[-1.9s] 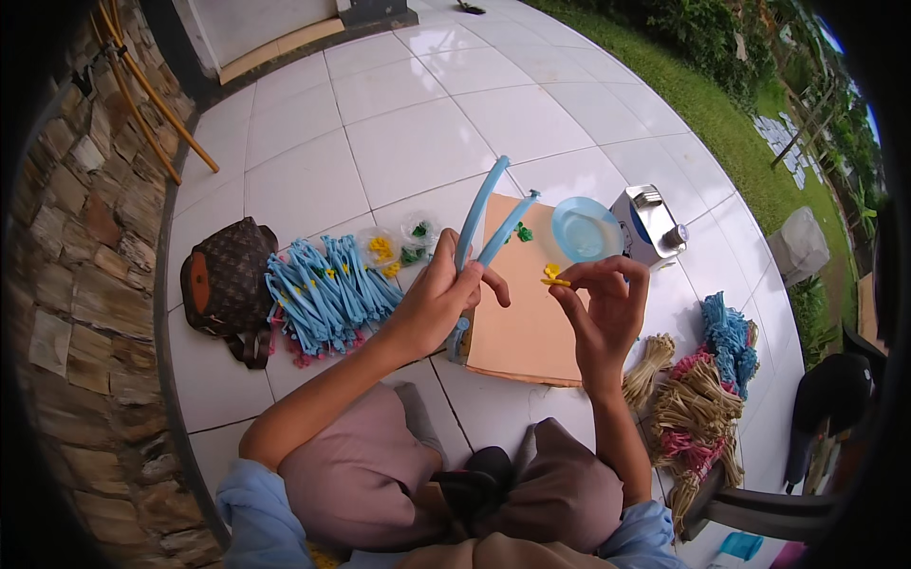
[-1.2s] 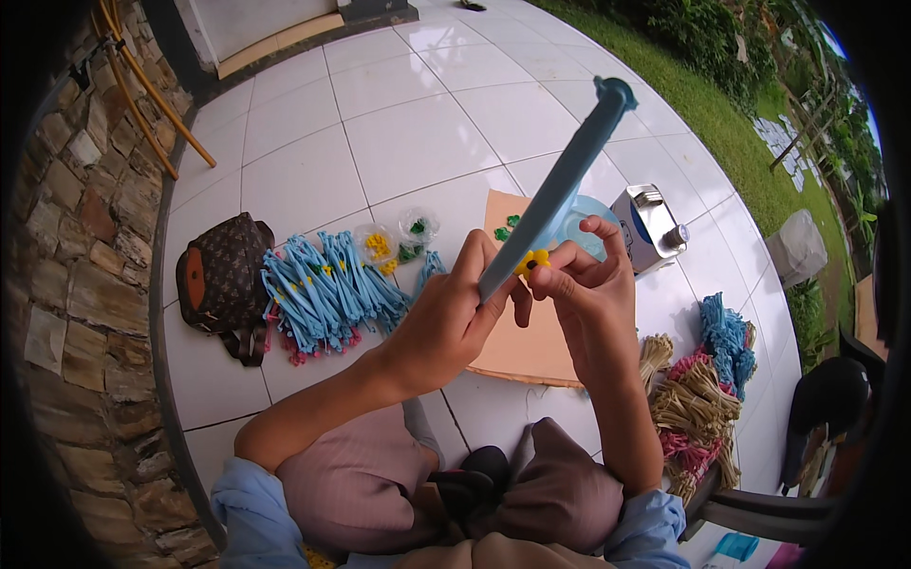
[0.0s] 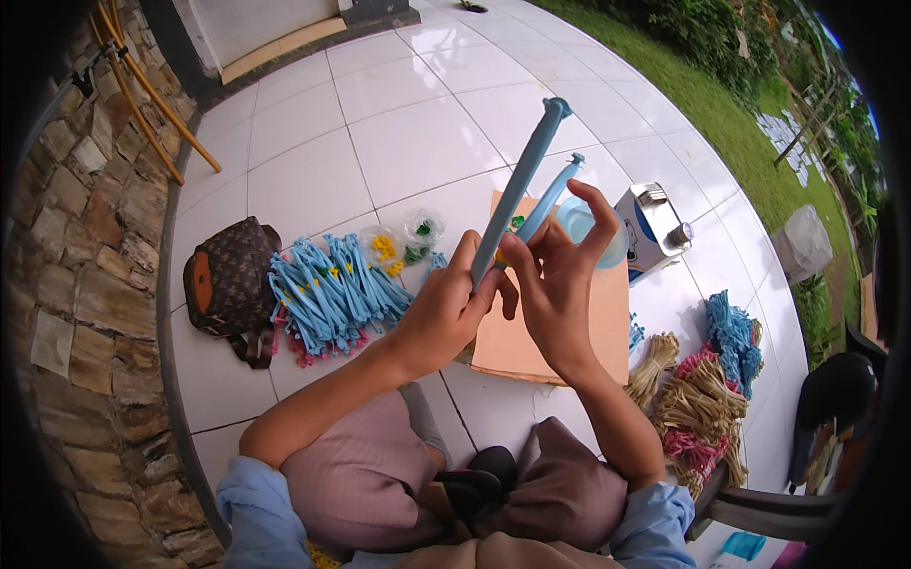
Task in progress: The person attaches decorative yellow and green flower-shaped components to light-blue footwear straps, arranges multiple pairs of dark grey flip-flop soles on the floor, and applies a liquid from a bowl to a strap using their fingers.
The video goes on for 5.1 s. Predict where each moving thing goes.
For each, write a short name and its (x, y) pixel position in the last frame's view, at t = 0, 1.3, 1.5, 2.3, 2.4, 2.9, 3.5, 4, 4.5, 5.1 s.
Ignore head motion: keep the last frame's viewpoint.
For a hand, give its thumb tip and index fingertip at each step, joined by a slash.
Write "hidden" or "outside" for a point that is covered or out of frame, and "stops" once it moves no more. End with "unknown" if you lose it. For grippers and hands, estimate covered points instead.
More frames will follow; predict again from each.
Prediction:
light-blue sandal strap pair: (491, 253) (382, 194) (419, 200) (387, 248) (402, 257) (422, 258) (418, 251) (415, 255) (460, 241) (465, 238)
green flower ornament: (504, 235) (504, 235) (504, 235) (504, 235) (504, 235) (504, 235) (473, 270) (472, 273) (478, 239) (470, 239)
left hand: (498, 275)/(486, 275) (376, 227)/(383, 211) (402, 240)/(392, 228) (379, 228)/(397, 238) (398, 236)/(417, 248) (419, 246)/(421, 274) (460, 265)/(432, 261) (460, 272)/(419, 265) (448, 246)/(472, 246) (450, 251)/(467, 264)
right hand: (508, 241)/(565, 187) (384, 227)/(407, 172) (432, 161)/(440, 132) (502, 319)/(499, 272) (534, 266)/(534, 242) (509, 242)/(508, 210) (477, 287)/(482, 225) (485, 297)/(478, 278) (492, 244)/(529, 220) (481, 239)/(522, 219)

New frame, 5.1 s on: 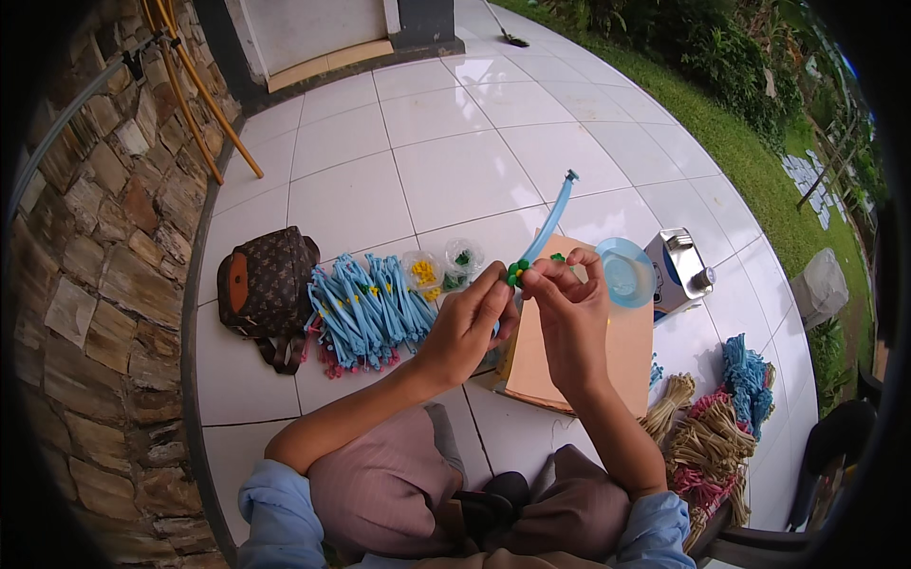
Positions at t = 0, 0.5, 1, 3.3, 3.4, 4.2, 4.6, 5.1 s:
light-blue sandal strap pair: hidden hidden hidden (472, 326) (474, 329) (468, 322) (502, 233) (535, 117)
green flower ornament: (518, 272) (527, 274) hidden (400, 290) (400, 290) (400, 290) hidden hidden
left hand: (504, 281)/(516, 294) (503, 289)/(532, 292) (517, 302)/(526, 313) (464, 331)/(464, 311) (465, 331)/(462, 311) (469, 333)/(469, 323) (443, 202)/(453, 165) (546, 151)/(553, 123)
right hand: (534, 273)/(568, 258) (520, 274)/(584, 227) (535, 262)/(578, 233) (480, 341)/(482, 329) (478, 343)/(481, 330) (485, 302)/(506, 287) (515, 181)/(548, 135) (569, 199)/(570, 114)

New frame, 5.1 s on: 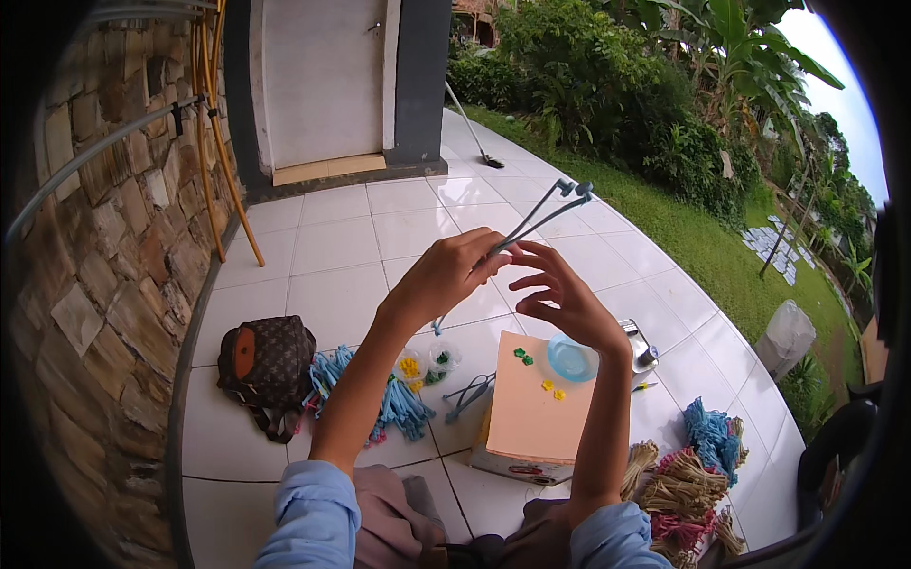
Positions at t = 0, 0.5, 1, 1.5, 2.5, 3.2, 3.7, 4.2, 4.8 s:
light-blue sandal strap pair: (501, 248) (502, 331) (511, 378) (485, 369) (513, 370) (521, 363) (522, 371) (525, 373) (524, 364)
yellow flower ornament: (559, 394) (559, 394) (559, 394) (559, 394) (543, 381) (552, 368) (539, 367) stops
left hand: (507, 267)/(511, 250) (490, 337)/(471, 323) (502, 389)/(485, 386) (497, 378)/(475, 371) (533, 378)/(509, 376) (522, 366)/(513, 367) (528, 372)/(517, 377) stops
right hand: (520, 295)/(522, 245) (542, 342)/(539, 293) (571, 369)/(583, 347) (563, 402)/(572, 386) (539, 393)/(554, 368) (557, 371)/(582, 361) (548, 364)/(570, 365) (547, 363)/(570, 365) (536, 359)/(568, 342)

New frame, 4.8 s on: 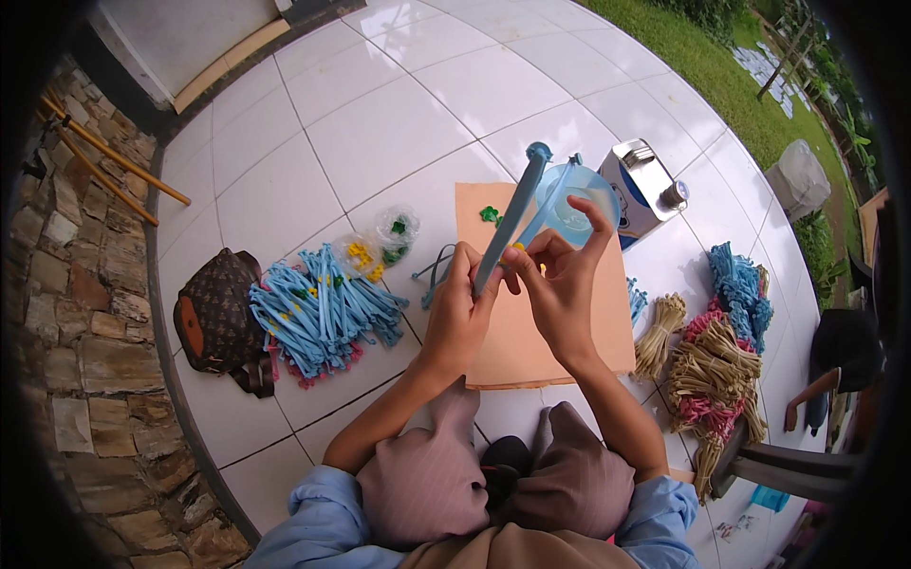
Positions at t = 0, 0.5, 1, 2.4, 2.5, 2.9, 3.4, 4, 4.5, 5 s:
light-blue sandal strap pair: (494, 256) (385, 202) (416, 260) (431, 253) (427, 247) (402, 228) (448, 259) stops
yellow flower ornament: (517, 249) (392, 144) hidden hidden hidden hidden hidden hidden hidden hidden
green flower ornament: (504, 224) (504, 224) (504, 224) (504, 224) (504, 224) (504, 224) (504, 224) (503, 230) (504, 273) (496, 286)
left hand: (496, 270)/(484, 275) (387, 178)/(364, 182) (356, 238)/(338, 181) (421, 224)/(450, 254) (412, 219)/(435, 257) (394, 224)/(391, 272) (453, 246)/(459, 271) (449, 257)/(450, 278) (474, 274)/(450, 282) (487, 273)/(449, 275)
right hand: (512, 249)/(563, 207) (444, 231)/(450, 184) (439, 267)/(421, 190) (522, 312)/(533, 258) (511, 332)/(516, 272) (581, 274)/(588, 248) (537, 273)/(538, 247) (503, 241)/(499, 211) (503, 277)/(517, 228) (499, 297)/(503, 258)

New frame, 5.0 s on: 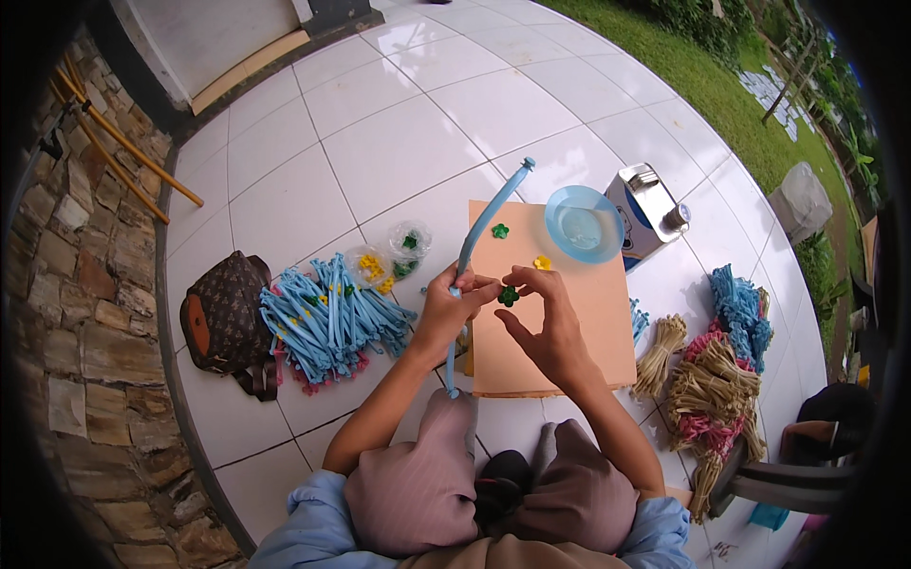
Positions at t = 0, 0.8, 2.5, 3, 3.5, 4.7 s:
light-blue sandal strap pair: (460, 277) (490, 291) (528, 277) (525, 278) (506, 284) (336, 309)
green flower ornament: (508, 296) (593, 276) (527, 282) (520, 284) hidden (317, 292)
left hand: (498, 286)/(462, 286) (487, 296)/(482, 320) (510, 293)/(511, 300) (508, 293)/(520, 292) (486, 289)/(507, 281) (324, 295)/(316, 281)
right hand: (509, 309)/(516, 270) (584, 284)/(628, 233) (536, 286)/(566, 274) (526, 285)/(563, 256) (508, 268)/(562, 203) (347, 312)/(352, 282)

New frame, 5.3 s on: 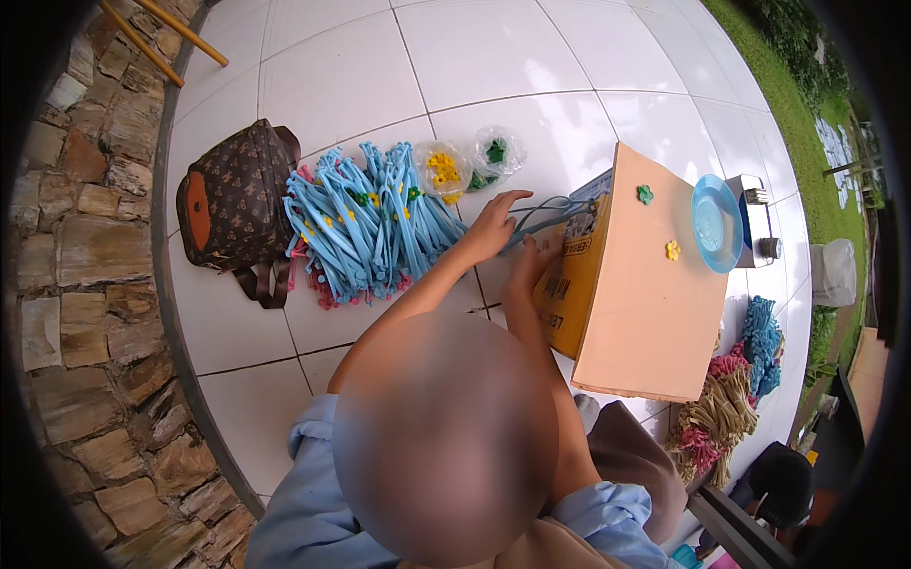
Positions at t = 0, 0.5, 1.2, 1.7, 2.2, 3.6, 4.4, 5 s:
light-blue sandal strap pair: (541, 219) (523, 181) (724, 342) (724, 357) (662, 306) (624, 270) (613, 267) (610, 266)
left hand: (517, 217)/(534, 192) (506, 200)/(509, 184) (635, 289)/(713, 242) (632, 309)/(633, 293) (622, 252)/(629, 256) (595, 239)/(605, 257) (591, 236)/(595, 250) (614, 240)/(599, 241)
right hand: (532, 237)/(563, 233) (515, 205)/(519, 190) (711, 326)/(772, 227) (732, 371)/(797, 323) (712, 356)/(757, 312) (719, 269)/(733, 246) (650, 236)/(674, 203) (640, 216)/(666, 177)

